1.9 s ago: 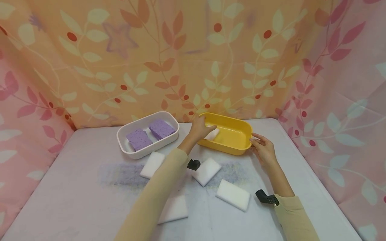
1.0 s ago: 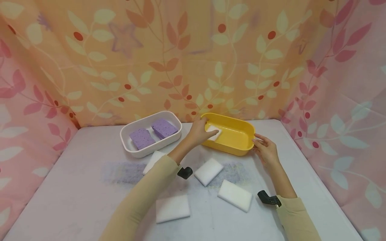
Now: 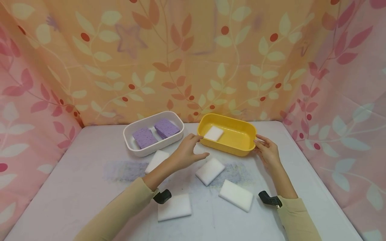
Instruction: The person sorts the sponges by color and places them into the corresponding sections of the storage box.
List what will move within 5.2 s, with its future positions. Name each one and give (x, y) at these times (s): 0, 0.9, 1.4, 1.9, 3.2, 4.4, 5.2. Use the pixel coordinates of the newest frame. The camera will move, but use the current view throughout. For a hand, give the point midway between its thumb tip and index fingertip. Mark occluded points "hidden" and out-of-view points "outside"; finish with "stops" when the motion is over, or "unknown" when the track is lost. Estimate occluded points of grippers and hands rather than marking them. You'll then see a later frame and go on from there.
white rectangular sponge: (174, 208) (174, 208) (174, 208) (178, 206) (187, 191) (200, 170) (209, 157)
left hand: (206, 146) (186, 179) (182, 198) (181, 208) (189, 192) (201, 170) (211, 158)

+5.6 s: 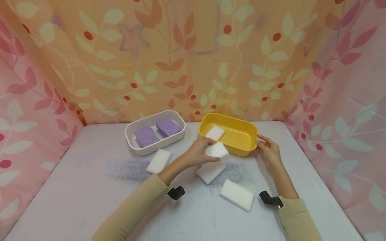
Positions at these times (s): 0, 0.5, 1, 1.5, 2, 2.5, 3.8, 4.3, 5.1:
white rectangular sponge: (216, 151) (220, 142) (227, 136) (231, 130) (237, 127) (238, 126) (235, 140) stops
left hand: (217, 152) (220, 143) (227, 137) (231, 131) (237, 128) (238, 127) (234, 129) (230, 133) (224, 141)

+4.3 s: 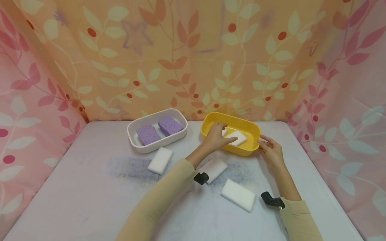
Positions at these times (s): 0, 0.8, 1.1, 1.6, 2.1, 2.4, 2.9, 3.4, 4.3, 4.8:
white rectangular sponge: (213, 171) (213, 171) (213, 171) (213, 171) (213, 171) (216, 169) (216, 168) (216, 168) (216, 157) (217, 148)
left hand: (232, 133) (226, 140) (223, 145) (221, 151) (219, 160) (218, 163) (218, 167) (218, 167) (217, 156) (218, 147)

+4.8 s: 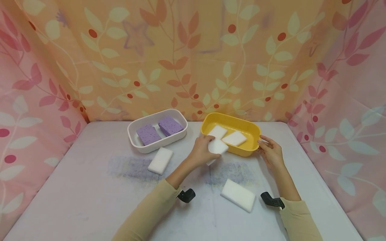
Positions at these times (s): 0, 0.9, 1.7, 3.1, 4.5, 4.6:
white rectangular sponge: (217, 148) (220, 135) (220, 126) (219, 131) stops
left hand: (218, 147) (220, 133) (220, 125) (220, 123) (225, 144) (226, 147)

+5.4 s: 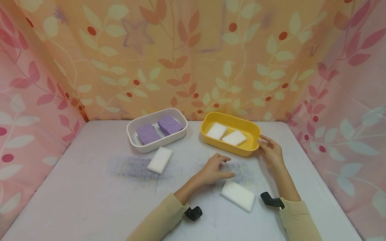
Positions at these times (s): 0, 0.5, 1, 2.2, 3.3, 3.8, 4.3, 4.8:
white rectangular sponge: (238, 195) (238, 195) (239, 195) (237, 189) (238, 161) (238, 145) (238, 137) (237, 133)
left hand: (232, 169) (236, 184) (235, 192) (231, 187) (232, 162) (232, 147) (233, 139) (232, 136)

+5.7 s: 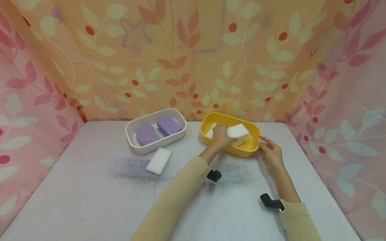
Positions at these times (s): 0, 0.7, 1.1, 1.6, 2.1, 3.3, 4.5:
left hand: (233, 134) (227, 132) (225, 130) (224, 131) (220, 132) (194, 139) (162, 148)

